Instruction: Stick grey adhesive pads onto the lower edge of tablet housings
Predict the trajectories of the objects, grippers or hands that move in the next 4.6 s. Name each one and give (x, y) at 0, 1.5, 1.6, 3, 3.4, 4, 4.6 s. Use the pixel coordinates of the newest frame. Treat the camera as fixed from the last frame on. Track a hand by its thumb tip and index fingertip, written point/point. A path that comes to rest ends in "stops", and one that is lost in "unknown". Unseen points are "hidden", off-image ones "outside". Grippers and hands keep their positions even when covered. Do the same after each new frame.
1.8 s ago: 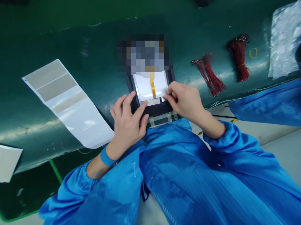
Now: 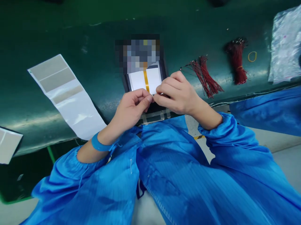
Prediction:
open tablet in black tray: (144, 74) (144, 74) (144, 74) outside outside stops
open tablet in black tray: hidden outside outside outside outside outside (122, 60)
white backing sheet with grey pads: (69, 98) (69, 98) (69, 98) (69, 98) (69, 98) (69, 98) (73, 107)
left hand: (156, 94)/(151, 105) (135, 83)/(135, 78) (119, 54)/(116, 54) outside unknown
right hand: (154, 97)/(154, 99) (156, 107)/(154, 103) (156, 108)/(153, 104) (156, 10)/(156, 8) outside outside (158, 56)/(152, 57)

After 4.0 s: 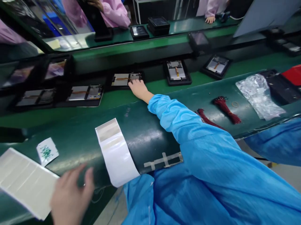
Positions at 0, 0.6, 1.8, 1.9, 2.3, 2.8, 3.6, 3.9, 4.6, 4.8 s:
open tablet in black tray: (126, 80) (156, 122) (155, 127) (155, 127) (155, 127) (155, 127) (155, 127) (155, 127) (162, 122) (162, 126)
white backing sheet with grey pads: (116, 152) (116, 153) (127, 166) (128, 166) (131, 165) (130, 160) (137, 171) (130, 155) (101, 151) (101, 151)
grey adhesive pad: hidden hidden hidden hidden hidden hidden hidden (122, 159) (172, 113) (171, 118)
grey adhesive pad: hidden hidden (121, 163) (120, 163) (124, 158) (118, 156) (106, 152) (107, 185) (185, 104) (182, 106)
left hand: (102, 169)/(97, 162) (114, 167)/(105, 162) (122, 167)/(112, 154) (124, 166)/(114, 154) (121, 161)/(117, 158) (116, 156)/(116, 148) (125, 153)/(125, 155) (114, 148)/(120, 150) (155, 144)/(148, 129) (159, 157)/(153, 141)
right hand: (133, 86)/(131, 86) (173, 114)/(169, 114) (127, 161)/(128, 153) (127, 160)/(130, 154) (131, 154)/(129, 151) (135, 157)/(132, 152) (126, 156)/(112, 155) (124, 169)/(115, 176) (175, 124)/(186, 107) (175, 130)/(181, 111)

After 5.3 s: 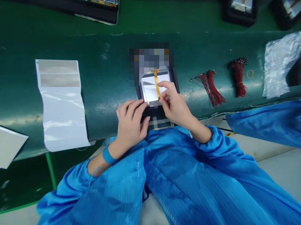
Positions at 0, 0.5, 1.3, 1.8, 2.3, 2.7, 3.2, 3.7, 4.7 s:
grey adhesive pad: (150, 84) (150, 84) (147, 85) (164, 84) (205, 49) (167, 79) (151, 91) (149, 96) hidden
left hand: (148, 118)/(147, 103) (150, 115)/(154, 104) (150, 115)/(154, 104) (156, 115)/(160, 102) (151, 111)/(154, 102) (153, 111)/(156, 104) (156, 113)/(158, 108) (157, 115)/(163, 107) (132, 54)/(126, 53)
right hand: (164, 101)/(156, 87) (164, 100)/(157, 86) (161, 100)/(152, 86) (167, 108)/(165, 89) (197, 80)/(207, 57) (179, 96)/(171, 81) (171, 104)/(157, 94) (169, 105)/(158, 95) (178, 107)/(193, 85)

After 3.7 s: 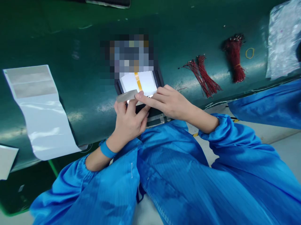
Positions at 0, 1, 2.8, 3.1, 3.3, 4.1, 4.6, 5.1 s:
open tablet in black tray: (136, 75) (136, 75) outside outside outside outside outside outside
open tablet on flat black mat: outside outside outside outside outside (133, 30) (127, 31) (127, 79)
grey adhesive pad: (127, 96) hidden hidden outside outside outside outside (136, 106)
left hand: (144, 114)/(150, 105) (108, 49)/(102, 49) unknown
right hand: (153, 103)/(135, 94) (165, 103)/(173, 78) outside outside outside outside (145, 44)/outside (139, 103)/(142, 102)

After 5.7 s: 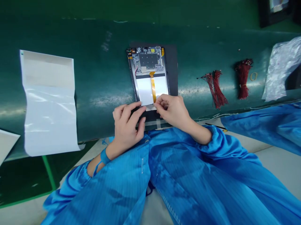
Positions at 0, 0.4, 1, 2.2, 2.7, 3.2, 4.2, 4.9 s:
grey adhesive pad: (150, 108) (150, 107) (155, 107) (159, 108) stops
left hand: (143, 118)/(146, 108) (145, 118)/(151, 107) (154, 120)/(160, 107) (165, 103)/(166, 103) (177, 104)/(171, 112) (153, 108)/(154, 103) (153, 117)/(161, 111) (148, 109)/(158, 107)
right hand: (155, 104)/(157, 109) (156, 105)/(158, 109) (179, 94)/(184, 96) (196, 80)/(197, 83) (175, 105)/(173, 105) (169, 107)/(168, 109) (164, 110)/(162, 110) (166, 111)/(164, 110)

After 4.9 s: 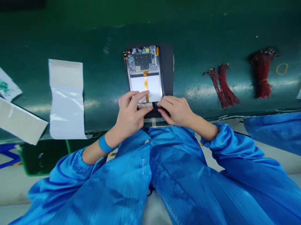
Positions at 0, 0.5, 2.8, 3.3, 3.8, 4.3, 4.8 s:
open tablet on flat black mat: (147, 76) (147, 76) outside outside stops
open tablet in black tray: hidden hidden outside (180, 8) (152, 70) (131, 77) (131, 77)
white backing sheet with grey pads: (67, 99) (67, 99) (67, 99) (67, 99) (66, 107) (66, 113) (52, 128)
left hand: (140, 106)/(150, 104) (127, 48)/(119, 53) (125, 8)/outside (112, 20)/outside (78, 115)/(58, 103) (80, 129)/(65, 104) (51, 118)/(23, 92)
right hand: (160, 108)/(159, 108) (161, 111)/(159, 110) outside unknown

